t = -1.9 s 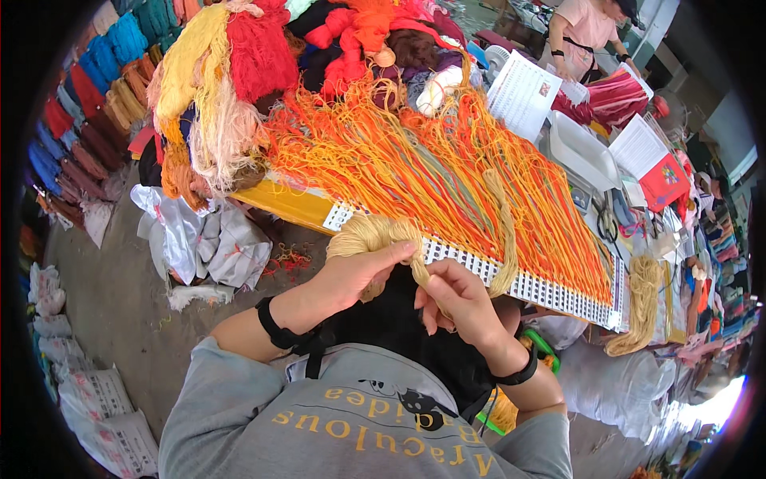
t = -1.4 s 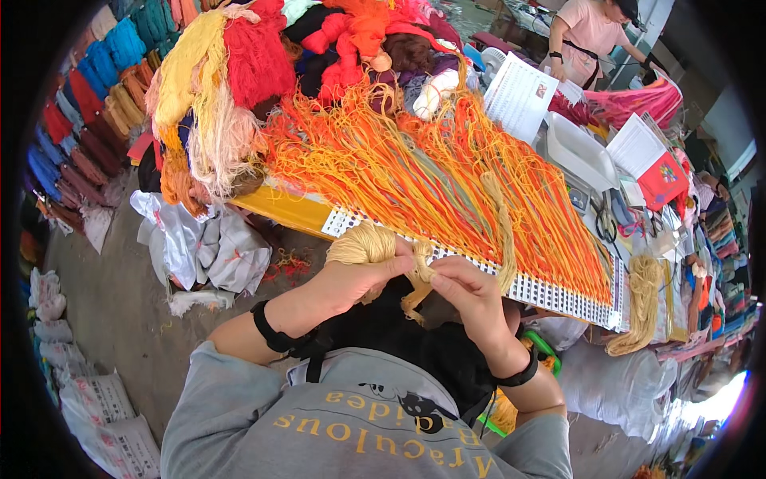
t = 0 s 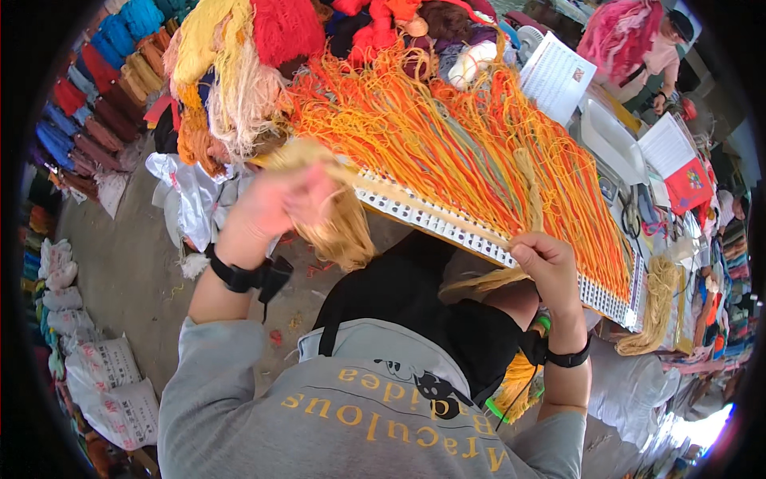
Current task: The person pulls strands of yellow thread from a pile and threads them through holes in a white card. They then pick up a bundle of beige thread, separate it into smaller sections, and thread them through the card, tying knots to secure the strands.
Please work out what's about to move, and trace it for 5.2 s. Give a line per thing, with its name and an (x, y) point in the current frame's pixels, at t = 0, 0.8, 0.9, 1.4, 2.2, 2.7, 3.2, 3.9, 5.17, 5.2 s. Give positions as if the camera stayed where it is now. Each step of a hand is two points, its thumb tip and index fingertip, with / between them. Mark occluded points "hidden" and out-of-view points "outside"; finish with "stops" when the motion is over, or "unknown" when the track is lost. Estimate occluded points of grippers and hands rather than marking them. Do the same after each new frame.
large beige thread bundle: (329, 216) (220, 171) (242, 183) (350, 197) (354, 203) (371, 204) (378, 205) (369, 199) (312, 216) (305, 211)
small beige thread bunch: (531, 198) (531, 198) (541, 215) (546, 221) (419, 206) (423, 190) (441, 193) (467, 202) hidden hidden
left hand: (317, 157)/(311, 192) (129, 78)/(169, 36) (146, 95)/(174, 60) (386, 190)/(403, 205) (385, 207)/(401, 210) (406, 208)/(427, 211) (423, 215)/(436, 196) (421, 221)/(428, 188) (294, 160)/(297, 188) (277, 143)/(271, 179)
right hand: (519, 248)/(515, 248) (512, 230)/(512, 225) (536, 210)/(540, 207) (548, 201)/(551, 200) (557, 216)/(556, 218) (544, 157)/(545, 144) (444, 238)/(439, 232) (476, 234)/(473, 233) (506, 247)/(503, 245) (502, 251)/(499, 250)

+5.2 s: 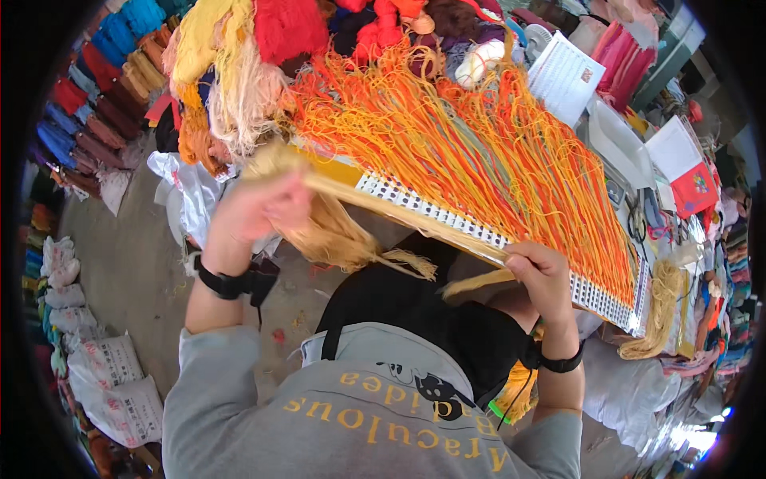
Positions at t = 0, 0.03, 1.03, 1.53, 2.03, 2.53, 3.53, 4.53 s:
large beige thread bundle: (314, 225) (307, 219) (251, 213) (390, 219) (395, 216) (408, 227) (394, 213) (387, 217)
left hand: (295, 166)/(298, 195) (276, 148)/(271, 186) (187, 142)/(223, 120) (418, 215)/(445, 226) (417, 207)/(445, 222) (435, 220)/(454, 225) (417, 186)/(441, 197) (405, 182)/(436, 200)
right hand: (513, 256)/(510, 254) (509, 260)/(506, 258) (456, 267)/(457, 249) (423, 243)/(419, 236) (432, 238)/(427, 238) (435, 236)/(427, 231) (463, 232)/(455, 240) (475, 220)/(461, 224)

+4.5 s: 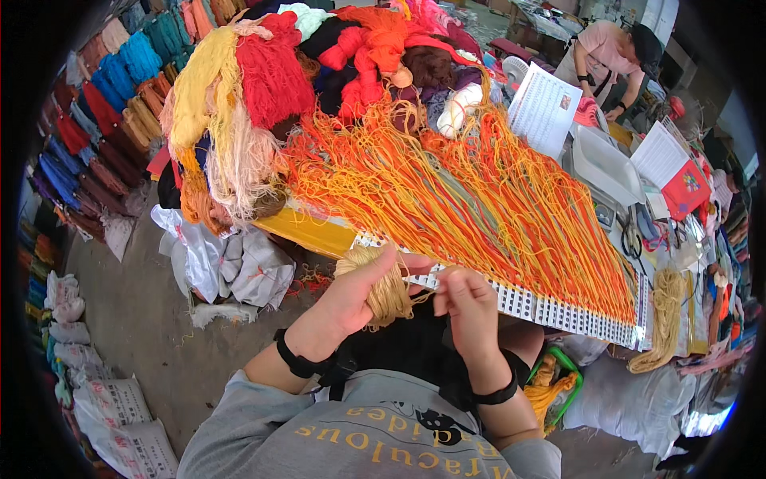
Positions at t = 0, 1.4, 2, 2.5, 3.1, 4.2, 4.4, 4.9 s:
large beige thread bundle: (376, 279) (363, 264) (376, 278) (371, 279) (357, 268) (242, 297) (260, 276) (336, 275)
thin beige thread section: hidden hidden hidden hidden hidden (581, 364) (511, 356) (360, 242)
left hand: (390, 246)/(420, 259) (379, 240)/(408, 247) (399, 260)/(428, 263) (389, 252)/(411, 262) (382, 252)/(399, 266) (190, 256)/(197, 250) (246, 235)/(260, 229) (347, 237)/(353, 246)
right hand: (459, 274)/(446, 278) (432, 290)/(421, 301) (418, 285)/(413, 285) (431, 283)/(420, 285) (412, 308)/(414, 314) (675, 338)/(667, 345) (517, 312)/(513, 306) (372, 242)/(370, 245)

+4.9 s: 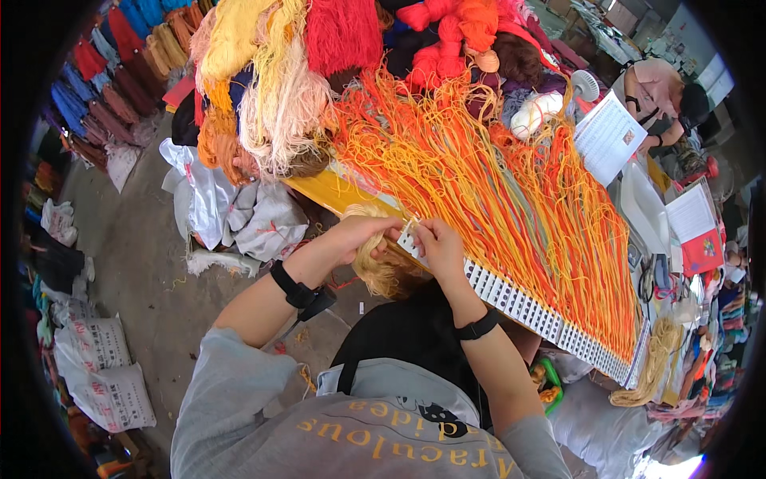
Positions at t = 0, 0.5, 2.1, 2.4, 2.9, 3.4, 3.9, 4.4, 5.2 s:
large beige thread bundle: (376, 257) (363, 232) (335, 219) (323, 202) (336, 176) (349, 192) (348, 188) (372, 227) (400, 248)
thin beige thread section: (408, 225) (410, 217) (374, 188) (364, 183) (321, 150) (324, 150) (322, 150) (323, 157) (323, 157)
left hand: (398, 219)/(400, 228) (399, 225)/(400, 227) (337, 143)/(342, 155) (310, 135)/(326, 129) (370, 183)/(370, 180) (373, 208)/(377, 196) (365, 187)/(367, 176) (388, 188)/(408, 196) (423, 199)/(443, 210)
right hand: (420, 227)/(417, 231) (418, 228)/(419, 233) (413, 222)/(413, 227) (413, 221)/(408, 230) (414, 223)/(409, 231) (389, 231)/(408, 222) (396, 231)/(414, 224) (415, 228)/(413, 226) (468, 244)/(458, 256)

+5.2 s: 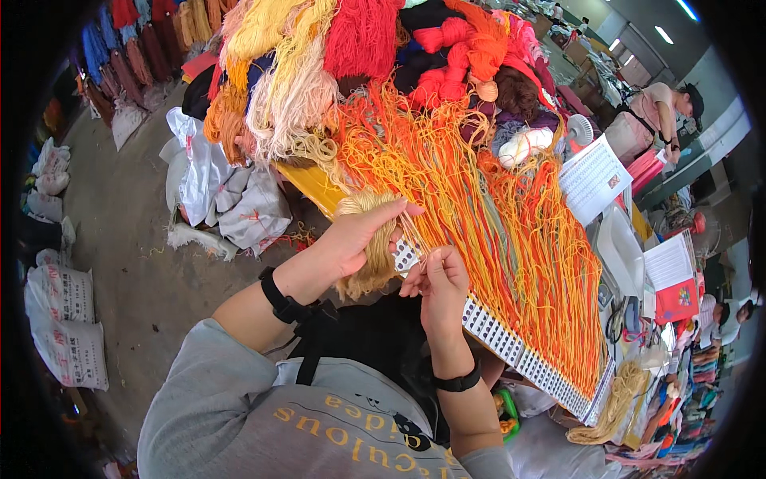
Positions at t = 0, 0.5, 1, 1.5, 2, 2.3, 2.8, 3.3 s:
large beige thread bundle: (371, 245) (369, 244) (382, 244) (383, 248) (378, 248) (365, 245) (262, 252) (249, 227)
thin beige thread section: hidden hidden hidden hidden (435, 239) (423, 257) (512, 350) (476, 371)
left hand: (400, 202)/(417, 216) (401, 197)/(418, 208) (412, 213)/(440, 231) (410, 206)/(437, 222) (406, 202)/(433, 218) (403, 211)/(411, 240) (220, 200)/(216, 208) (263, 191)/(279, 188)
right hand: (437, 251)/(425, 262) (428, 255)/(417, 264) (425, 244)/(419, 247) (448, 246)/(434, 246) (450, 248)/(438, 252) (427, 275)/(426, 277) (644, 372)/(644, 369) (560, 334)/(561, 324)

